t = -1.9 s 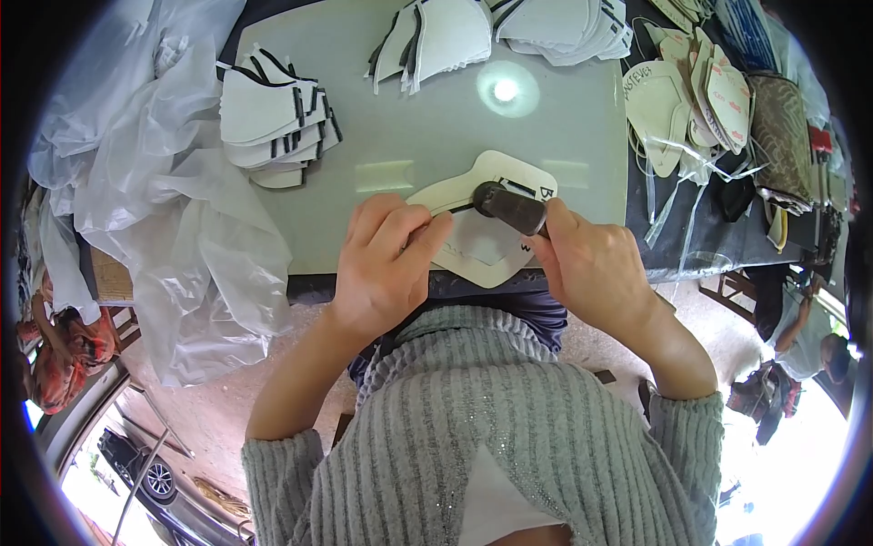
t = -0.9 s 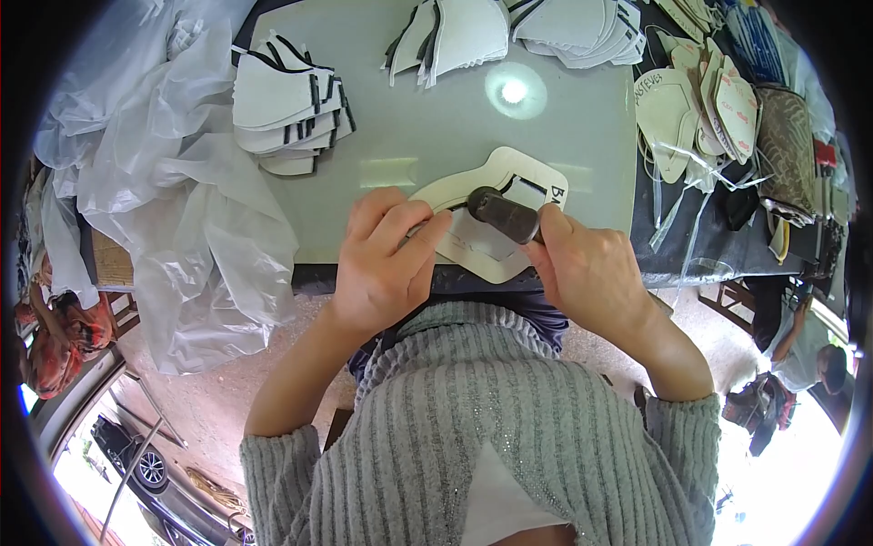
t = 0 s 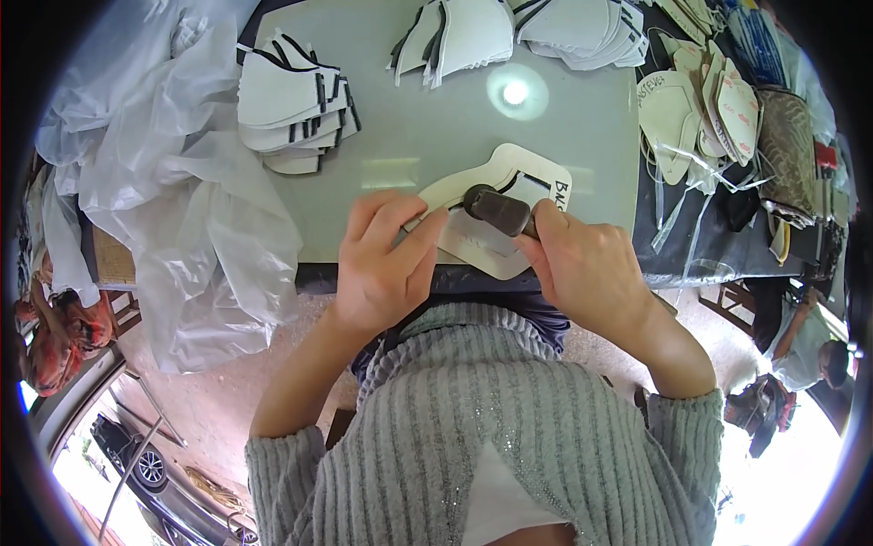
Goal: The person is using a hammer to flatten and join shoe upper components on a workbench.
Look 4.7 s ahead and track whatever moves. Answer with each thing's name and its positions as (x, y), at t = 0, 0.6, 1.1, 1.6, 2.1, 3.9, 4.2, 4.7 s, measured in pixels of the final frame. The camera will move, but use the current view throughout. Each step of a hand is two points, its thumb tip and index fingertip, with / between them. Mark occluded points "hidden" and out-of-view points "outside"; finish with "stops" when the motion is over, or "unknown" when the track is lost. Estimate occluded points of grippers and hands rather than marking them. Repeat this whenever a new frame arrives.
hammer with wooden handle: (516, 218) (503, 223) (499, 212) (504, 207) (499, 210) (517, 163) stops
white shoe upper piece with black trim: (490, 222) (495, 218) (495, 219) (491, 225) (488, 236) (261, 80) stops
white shoe upper piece with black trim: (476, 31) (476, 31) (476, 31) (476, 31) (476, 31) (476, 31) (479, 29) (360, 47)
left hand: (423, 235)/(441, 211) (428, 238)/(439, 218) (431, 238)/(444, 214) (432, 240)/(435, 221) (424, 224)/(415, 178) (401, 54)/outside (442, 52)/(451, 21) (329, 84)/(341, 28)
right hand: (515, 241)/(552, 237) (502, 237)/(540, 232) (503, 229)/(536, 221) (501, 231)/(537, 220) (505, 233)/(536, 220) (518, 178)/(522, 214) stops

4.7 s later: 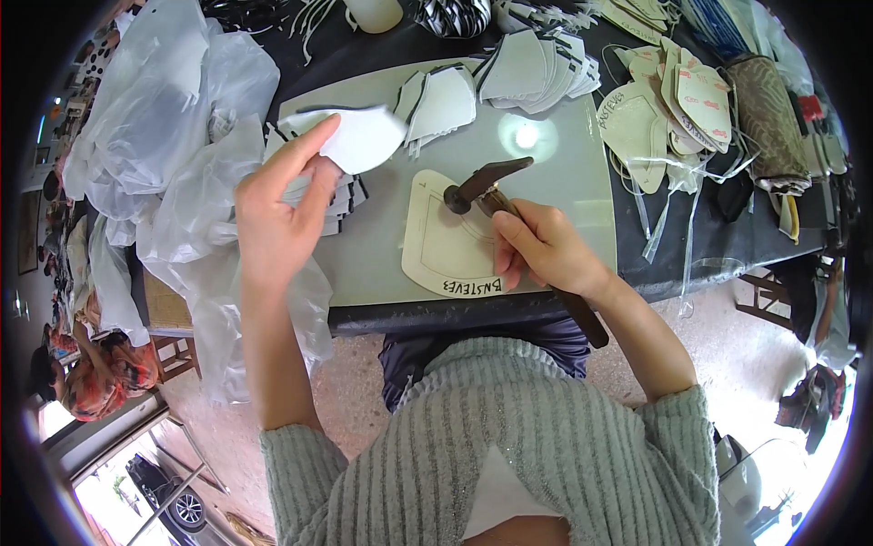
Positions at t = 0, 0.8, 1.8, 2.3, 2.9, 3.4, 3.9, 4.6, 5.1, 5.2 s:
hammer with wooden handle: (496, 205) (517, 181) (516, 182) (517, 182) (505, 191) (506, 193) (503, 179) (529, 241) (539, 239) (538, 239)
cream template labelled BNSTEVE3: (453, 242) (453, 242) (453, 242) (453, 242) (453, 242) (453, 242) (460, 257) stops
white shoe upper piece with black trim: (355, 136) (458, 240) (458, 241) (460, 242) (469, 247) (461, 239) (461, 255) (471, 259) (479, 261) (480, 261)
left hand: (337, 167)/(338, 124) (453, 236)/(415, 181) (454, 236)/(431, 192) (455, 236)/(433, 196) (458, 240)/(435, 197) (439, 240)/(417, 194) (441, 259)/(415, 218) (453, 247)/(446, 225) (465, 266)/(475, 248) (464, 267)/(478, 248)
right hand: (497, 219)/(506, 248) (511, 190)/(516, 221) (509, 190)/(516, 222) (509, 190)/(516, 222) (497, 250)/(520, 223) (499, 251)/(521, 224) (497, 225)/(520, 206) (536, 258)/(559, 257) (546, 261)/(570, 253) (545, 258)/(568, 252)

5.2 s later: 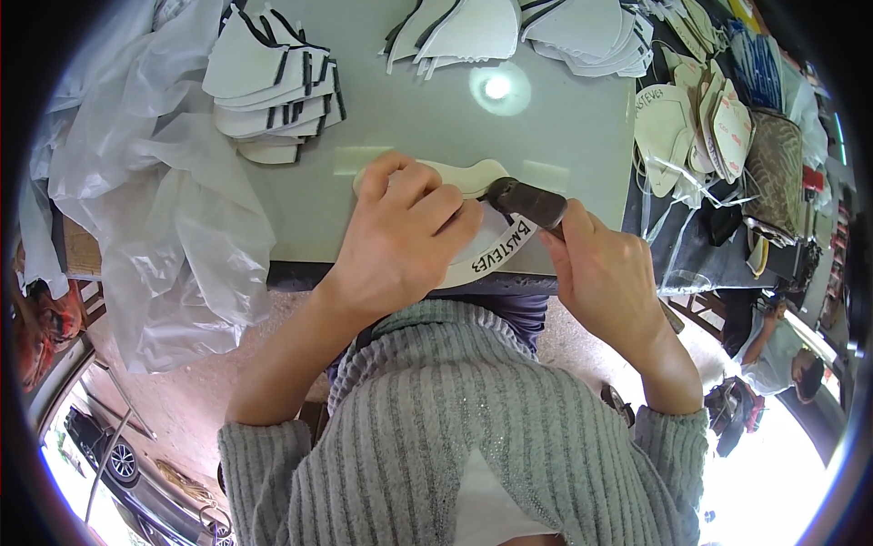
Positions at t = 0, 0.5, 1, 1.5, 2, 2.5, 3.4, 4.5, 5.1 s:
hammer with wooden handle: (543, 213) (566, 204) (534, 213) (533, 212) (528, 215) (534, 218) (512, 217) (500, 218) (486, 223)
left hand: (449, 228)/(473, 209) (456, 223)/(470, 208) (434, 233)/(454, 207) (439, 222)/(457, 207) (413, 223)/(440, 202) (417, 223)/(443, 202) (425, 229)/(441, 205) (406, 220)/(424, 198) (405, 235)/(421, 211)
right hand: (545, 237)/(574, 238) (547, 234)/(578, 235) (539, 236)/(570, 239) (533, 239)/(565, 237) (529, 236)/(562, 235) (520, 238)/(554, 234) (516, 233)/(548, 231) (502, 238)/(538, 237) (492, 243)/(530, 241)

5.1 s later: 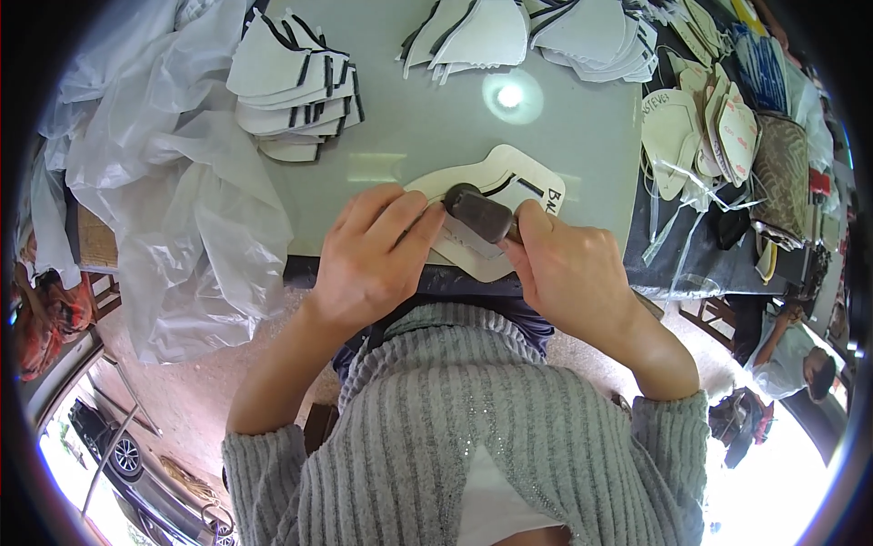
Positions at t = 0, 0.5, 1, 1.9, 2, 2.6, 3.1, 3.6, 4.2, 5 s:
hammer with wooden handle: (498, 224) (507, 209) (493, 217) (535, 266) (542, 267) (523, 269) (495, 207) (482, 187) (526, 174) (529, 165)
cream template labelled BNSTEVE3: (488, 212) (486, 211) (486, 211) (453, 245) (457, 241) (464, 237) (460, 238) (455, 242) (467, 246) (467, 246)
white shoe upper piece with black trim: (480, 225) (479, 226) (480, 227) (453, 245) (457, 243) (462, 244) (457, 242) (453, 243) (455, 236) (453, 227)
left hand: (419, 236)/(436, 212) (419, 232)/(437, 210) (426, 234)/(431, 217) (406, 185)/(423, 155) (409, 190)/(427, 158) (440, 184)/(439, 148) (404, 162)/(436, 143) (393, 163)/(432, 142) (411, 236)/(395, 199) (437, 238)/(424, 211)
right hand: (504, 244)/(541, 242) (507, 237)/(542, 235) (499, 238)/(533, 233) (543, 279)/(571, 276) (540, 278)/(574, 275) (526, 283)/(558, 277) (499, 227)/(536, 225) (489, 210)/(524, 203) (518, 190)/(513, 217) (522, 178)/(513, 205)

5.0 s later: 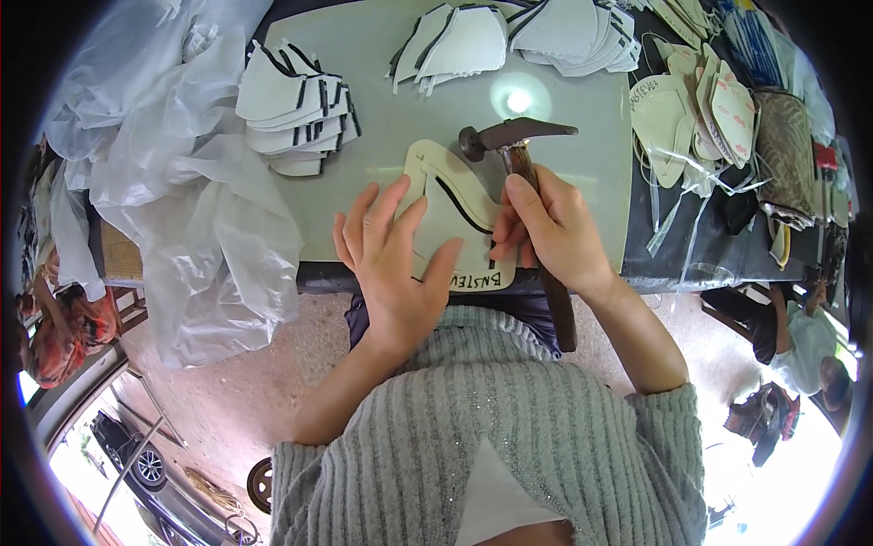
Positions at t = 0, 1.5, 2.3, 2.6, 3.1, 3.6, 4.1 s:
hammer with wooden handle: (518, 164) (498, 158) (572, 122) (551, 130) (434, 110) (572, 110) (601, 147)
white shoe upper piece with black trim: (452, 229) (480, 216) (499, 237) (487, 238) (444, 232) (500, 188) (537, 195)
left hand: (439, 241)/(424, 216) (441, 198)/(445, 189) (468, 174)/(471, 181) (470, 171)/(451, 188) (414, 181)/(405, 183) (496, 140)/(488, 137) (517, 230)/(527, 199)
right hand: (512, 177)/(508, 204) (466, 193)/(495, 160) (514, 189)/(533, 136) (496, 203)/(518, 121) (465, 199)/(467, 140) (560, 133)/(567, 136) (603, 157)/(619, 169)

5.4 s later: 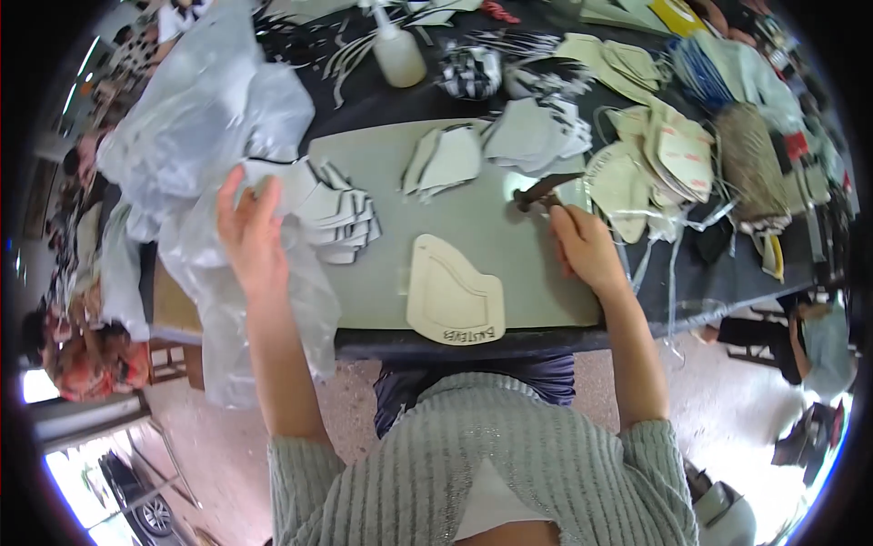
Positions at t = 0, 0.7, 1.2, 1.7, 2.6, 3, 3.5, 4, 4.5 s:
hammer with wooden handle: (551, 202) (542, 206) (536, 202) (537, 217) (556, 203) (520, 196) (540, 201) stops
white shoe upper piece with black trim: (282, 184) (317, 201) stops
white shoe upper piece with black trim: (453, 158) (452, 156) (476, 248) (462, 256) (478, 258) (496, 270) stops
left hand: (275, 188)/(248, 172) (445, 169)/(429, 157) (468, 257)/(459, 230) (441, 241)/(430, 218) (442, 259)/(442, 257) (470, 255)/(471, 255) (480, 269)/(479, 263) (478, 291)/(487, 256) (473, 292)/(481, 256)
right hand: (552, 209)/(552, 234) (542, 216)/(556, 235) (504, 248)/(520, 219) (485, 262)/(510, 235) (519, 249)/(532, 228) (516, 219)/(535, 213) (512, 236)/(523, 246) (510, 257)/(514, 268) (511, 255)/(515, 269)

